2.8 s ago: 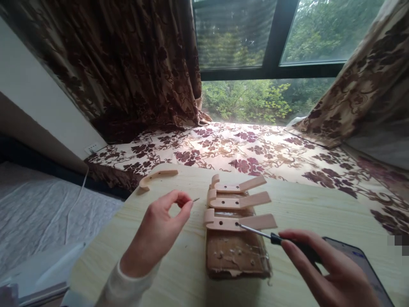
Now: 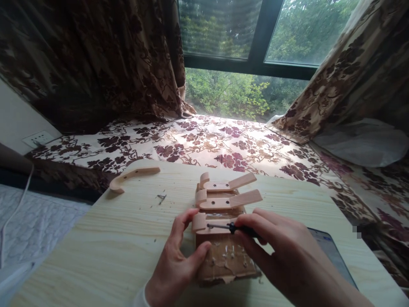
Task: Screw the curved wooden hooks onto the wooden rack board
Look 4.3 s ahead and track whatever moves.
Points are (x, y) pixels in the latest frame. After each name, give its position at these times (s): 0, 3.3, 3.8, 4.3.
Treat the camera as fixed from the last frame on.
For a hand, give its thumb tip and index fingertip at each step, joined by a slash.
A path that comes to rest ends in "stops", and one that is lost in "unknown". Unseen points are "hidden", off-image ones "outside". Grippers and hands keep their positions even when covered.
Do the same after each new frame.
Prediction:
black-handled screwdriver: (235, 228) hidden hidden (244, 223)

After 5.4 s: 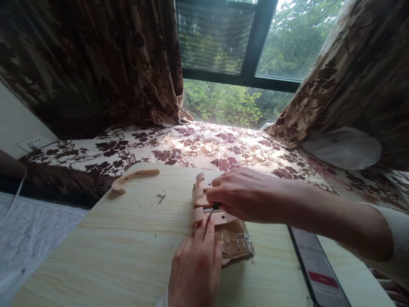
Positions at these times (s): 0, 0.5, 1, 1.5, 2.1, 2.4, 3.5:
right hand: (224, 202)/(223, 209) (226, 200)/(224, 202) (224, 200)/(224, 203) (219, 199)/(218, 201) (225, 197)/(225, 204) (217, 200)/(228, 206) (220, 200)/(224, 203)

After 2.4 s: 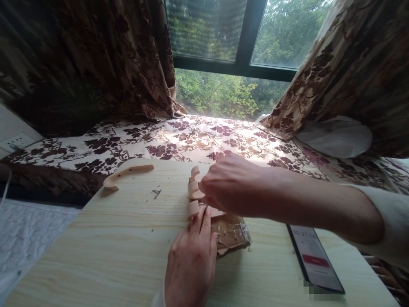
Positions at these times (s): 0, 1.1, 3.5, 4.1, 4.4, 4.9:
black-handled screwdriver: (208, 203) (208, 201) (205, 184) stops
right hand: (211, 193)/(222, 198) (213, 193)/(218, 196) (203, 186)/(205, 183) (204, 185)/(210, 188) (201, 184)/(204, 186) (199, 182)/(209, 184)

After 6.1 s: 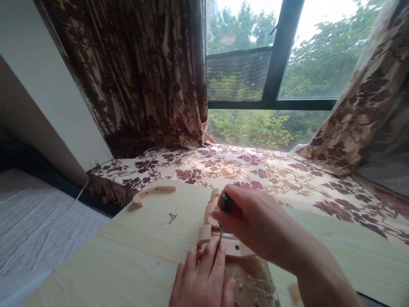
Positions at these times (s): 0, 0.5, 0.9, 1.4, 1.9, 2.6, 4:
black-handled screwdriver: (224, 215) (223, 213) (224, 213) (226, 213) (226, 206) (251, 236) (258, 288)
left hand: (223, 275)/(220, 246) (222, 278)/(221, 246) (224, 275)/(221, 246) (227, 274)/(223, 246) (220, 291)/(224, 253) (218, 293)/(225, 252) outside/(219, 276)
right hand: (219, 214)/(234, 219) (216, 213)/(229, 216) (216, 212)/(228, 217) (218, 212)/(228, 216) (218, 212)/(227, 215) (247, 238)/(246, 238) outside/(255, 293)

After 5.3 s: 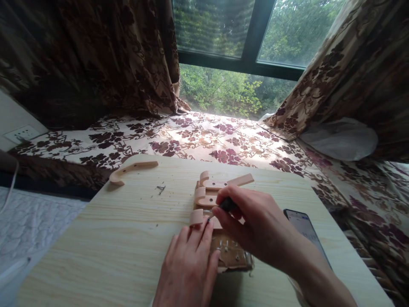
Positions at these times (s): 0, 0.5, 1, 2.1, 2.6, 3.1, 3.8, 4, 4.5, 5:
black-handled screwdriver: (223, 207) (219, 204) (219, 202) (215, 205) (213, 204) (211, 203) (215, 207) stops
right hand: (218, 211)/(221, 211) (216, 210)/(218, 214) (218, 209)/(219, 211) (219, 208)/(226, 211) (218, 206)/(221, 211) (217, 204)/(218, 212) (218, 210)/(227, 213) (222, 210)/(225, 215) (225, 208)/(229, 217) (225, 206)/(228, 213)

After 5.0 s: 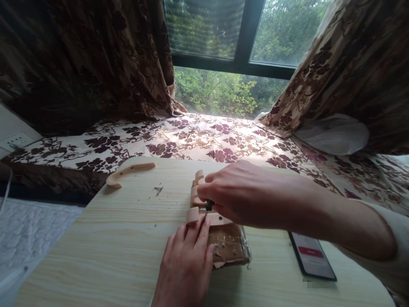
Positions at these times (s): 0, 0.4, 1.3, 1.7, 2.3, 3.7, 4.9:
black-handled screwdriver: (209, 206) (206, 206) (204, 206) (204, 209) (204, 205) (214, 206) (241, 220)
right hand: (219, 202)/(221, 208) (215, 201)/(219, 208) (211, 206)/(217, 210) (212, 207)/(220, 216) (212, 205)/(217, 211) (215, 208)/(218, 214) (250, 231)/(245, 221)

